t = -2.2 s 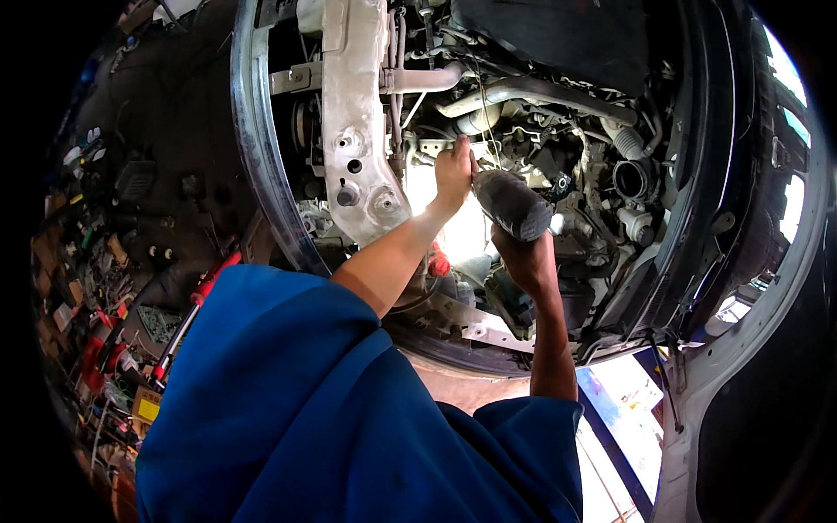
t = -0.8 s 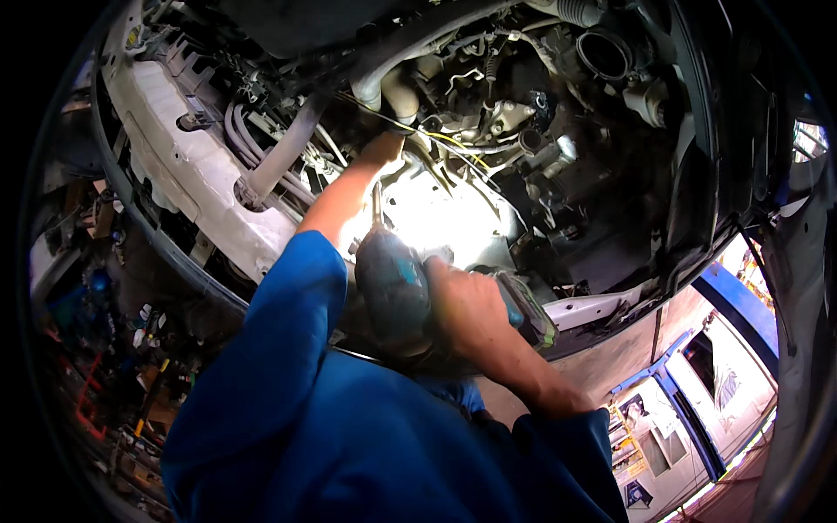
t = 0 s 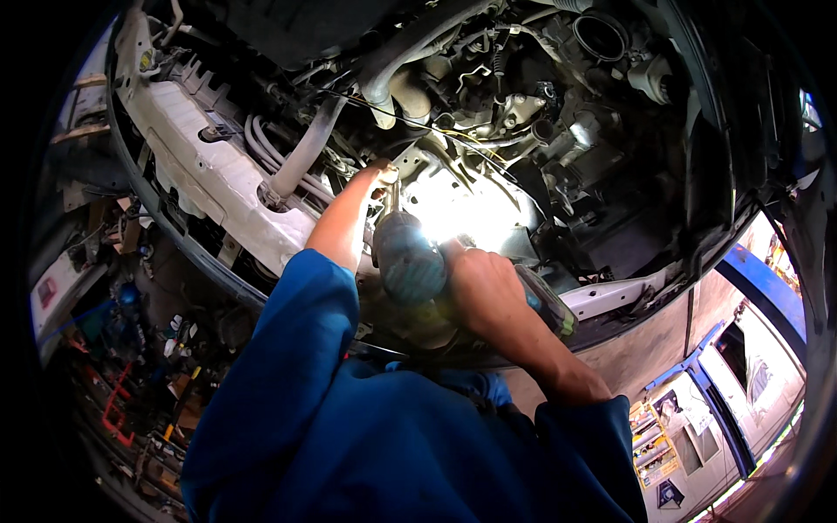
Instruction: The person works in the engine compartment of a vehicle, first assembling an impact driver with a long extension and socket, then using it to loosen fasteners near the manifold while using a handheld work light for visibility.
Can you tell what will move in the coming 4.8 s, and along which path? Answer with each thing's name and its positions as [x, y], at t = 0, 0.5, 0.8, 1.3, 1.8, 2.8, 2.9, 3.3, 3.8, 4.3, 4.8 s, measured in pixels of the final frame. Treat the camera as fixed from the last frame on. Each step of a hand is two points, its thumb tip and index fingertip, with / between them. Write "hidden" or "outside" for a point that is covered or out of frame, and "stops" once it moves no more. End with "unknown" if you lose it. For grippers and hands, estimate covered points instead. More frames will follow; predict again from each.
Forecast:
teal cordless impact driver: [416, 264] [408, 268] [410, 264] [409, 266] [409, 273] [416, 270] [418, 269] [417, 272] [414, 282] [432, 330] [512, 437]
long steel extension with socket: [395, 194] [391, 196] [396, 193] [391, 193] [392, 200] [392, 198] [397, 198] [395, 200] [391, 208] [404, 221] [462, 274]
left hand: [393, 172]/[392, 182] [389, 170]/[387, 183] [385, 166]/[383, 173] [389, 166]/[390, 170] [388, 165]/[390, 170] [389, 169]/[390, 172] [392, 167]/[393, 171] [385, 165]/[382, 167] [401, 184]/[392, 183] [416, 166]/[403, 179] [435, 138]/[429, 159]
right hand: [450, 282]/[457, 266] [444, 290]/[450, 267] [444, 291]/[451, 269] [434, 295]/[453, 269] [432, 301]/[454, 274] [452, 304]/[461, 269] [449, 298]/[462, 268] [452, 307]/[460, 270] [450, 301]/[458, 276] [471, 339]/[477, 311] [510, 443]/[530, 418]

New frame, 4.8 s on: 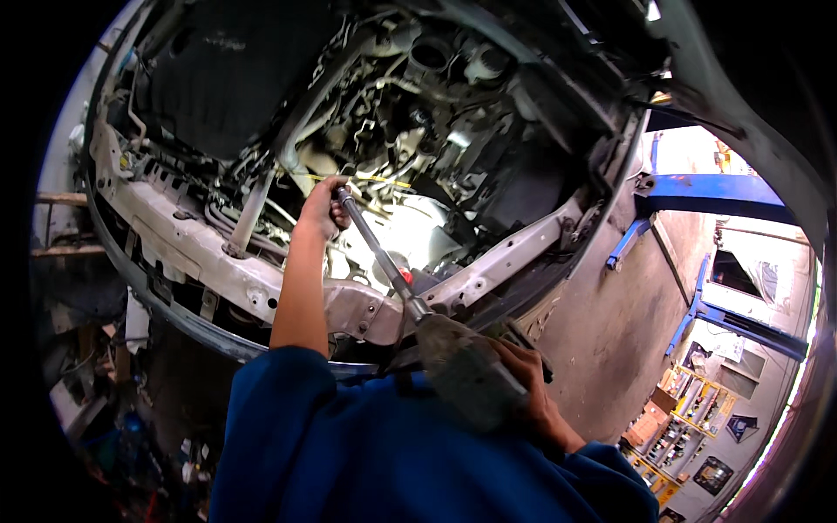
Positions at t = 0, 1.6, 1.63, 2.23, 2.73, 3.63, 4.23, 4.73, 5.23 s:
teal cordless impact driver: [471, 371] [538, 399] [539, 398] [592, 395] [565, 382] [536, 367] [527, 359] [482, 341] [425, 306]
long steel extension with socket: [378, 251] [496, 244] [499, 237] [576, 245] [530, 250] [465, 241] [446, 259] [418, 264] [413, 265]
red-handled work light: [403, 277] [403, 277] [403, 277] [403, 277] [403, 277] [388, 257] [292, 247] [300, 250] [300, 250]
small dark bolt: hidden [527, 154] [535, 151] [567, 134] hidden hidden hidden hidden hidden
left hand: [342, 177]/[341, 192] [538, 175]/[532, 175] [546, 169]/[541, 169] [574, 149]/[573, 138] [488, 138]/[501, 154] [390, 273]/[385, 249] [280, 262]/[273, 245] [398, 222]/[394, 227] [406, 252]/[409, 256]
right hand: [475, 381]/[477, 343] [527, 395]/[534, 381] [526, 395]/[534, 381] [570, 392]/[577, 379] [538, 385]/[546, 373] [509, 376]/[514, 365] [506, 383]/[513, 368] [479, 359]/[483, 335] [448, 323]/[454, 309]

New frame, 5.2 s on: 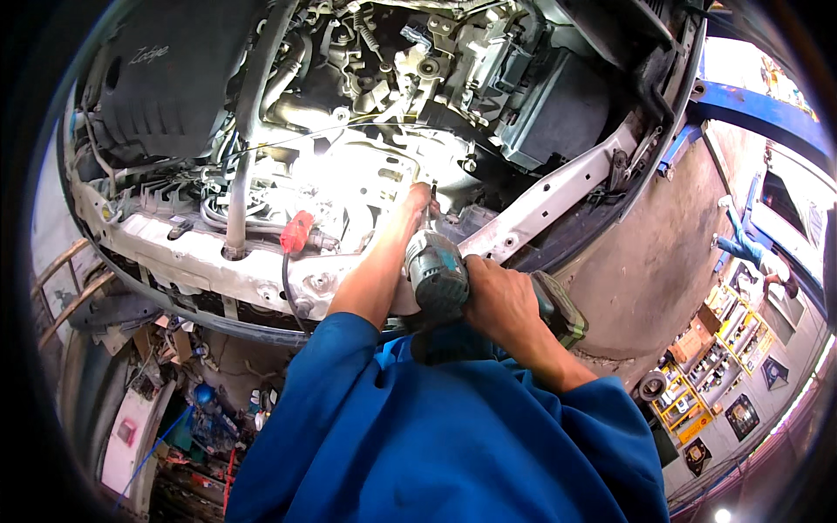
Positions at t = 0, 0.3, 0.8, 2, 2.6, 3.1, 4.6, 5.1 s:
teal cordless impact driver: [442, 275] [437, 267] [425, 249] [432, 259] [444, 265] [482, 321] [615, 361] [636, 354]
long steel extension with socket: [430, 212] [424, 213] [418, 206] [425, 203] [426, 206] [424, 216] [630, 264] [640, 261]
left hand: [426, 187]/[429, 191] [425, 184]/[427, 186] [424, 184]/[422, 185] [417, 180]/[423, 188] [417, 183]/[423, 191] [391, 144]/[402, 157] [609, 25]/[597, 25] [608, 47]/[602, 48]
right hand: [471, 292]/[476, 274] [466, 290]/[470, 266] [460, 245]/[459, 231] [467, 272]/[471, 248] [478, 272]/[481, 250] [494, 341]/[502, 304] [577, 361]/[608, 342] [605, 350]/[635, 330]

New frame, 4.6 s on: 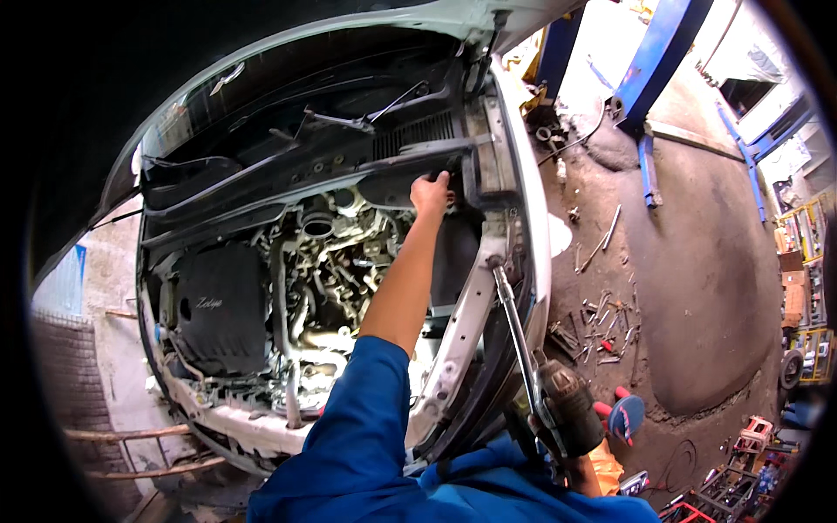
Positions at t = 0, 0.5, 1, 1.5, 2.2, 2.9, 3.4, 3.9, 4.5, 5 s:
teal cordless impact driver: [565, 409] [562, 392] [501, 417] [492, 430] [447, 398] [403, 427] [399, 426] [389, 421] stops
long steel extension with socket: [515, 329] [502, 324] [397, 393] [385, 383] [403, 382] [395, 405] [404, 404] stops
left hand: [438, 178]/[437, 182] [431, 202]/[435, 202] [345, 351]/[359, 351] [335, 346]/[346, 345] [385, 367]/[387, 368] [410, 393]/[402, 399] [418, 397]/[410, 402] stops
right hand: [526, 426]/[536, 397] [525, 404]/[536, 373] [477, 438]/[465, 412] [487, 442]/[476, 416] [455, 421]/[441, 401] [427, 425]/[428, 415] [420, 432]/[423, 415] [412, 421]/[415, 413] [419, 408]/[418, 407] [417, 409]/[412, 401]

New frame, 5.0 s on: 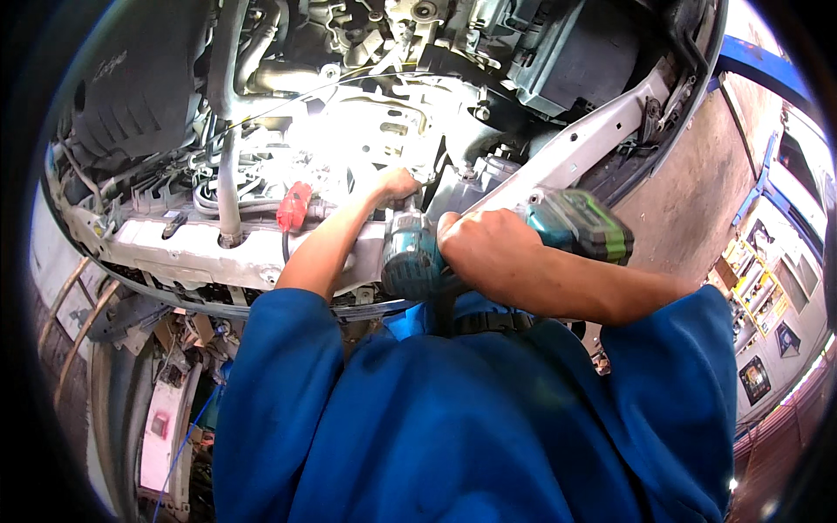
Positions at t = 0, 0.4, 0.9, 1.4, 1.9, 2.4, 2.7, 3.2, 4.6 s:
teal cordless impact driver: [421, 256] [444, 252] [513, 187] [508, 176] [438, 239] [435, 251] [432, 252] [455, 283] [625, 321]
long steel extension with socket: [412, 203] [418, 208] [412, 204] [406, 199] [399, 194] [411, 198] [410, 201] [411, 200] [661, 146]
left hand: [419, 189]/[407, 196] [413, 191]/[407, 195] [453, 248]/[435, 213] [433, 242]/[423, 213] [391, 159]/[385, 157] [414, 183]/[412, 186] [413, 180]/[413, 186] [406, 157]/[410, 156] [658, 2]/outside
right hand: [473, 252]/[467, 235] [466, 225]/[465, 224] [491, 231]/[488, 226] [486, 224]/[484, 219] [467, 214]/[466, 208] [472, 217]/[467, 206] [470, 223]/[469, 214] [505, 260]/[490, 231] [634, 309]/[657, 295]

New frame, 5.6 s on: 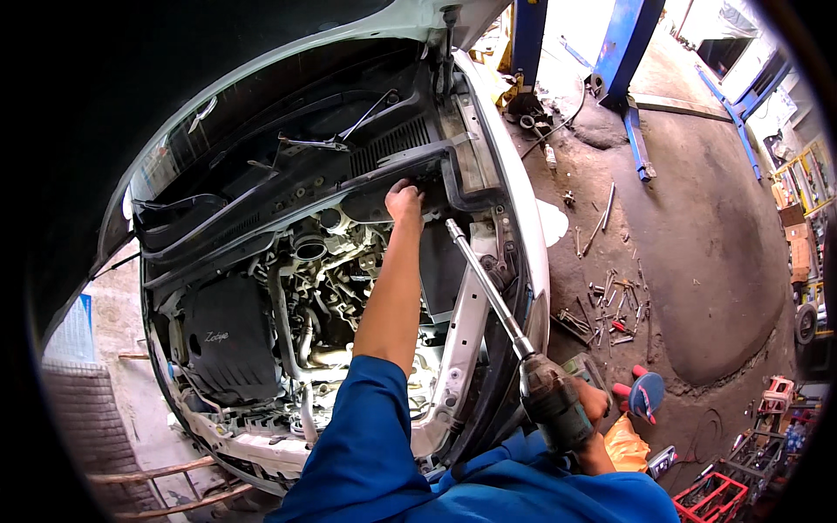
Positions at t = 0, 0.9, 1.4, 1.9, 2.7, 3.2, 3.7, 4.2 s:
teal cordless impact driver: [557, 403] [481, 453] [510, 268] [439, 211] [453, 222] stops
long steel extension with socket: [488, 288] [376, 378] [344, 486] [355, 489] [369, 466] [368, 459] [378, 449] [350, 414]
left hand: [413, 189]/[408, 179] [322, 332]/[332, 327] [295, 467]/[301, 457] [307, 473]/[312, 462] [323, 442]/[331, 432] [325, 430]/[338, 421] [343, 420]/[352, 412] [308, 389]/[319, 380]
right hand: [549, 401]/[559, 377] [499, 451]/[488, 416] [477, 256]/[482, 260] [424, 206]/[441, 191] [431, 245]/[446, 226] [454, 171]/[451, 159] [379, 165]/[373, 156] [396, 142]/[388, 134]

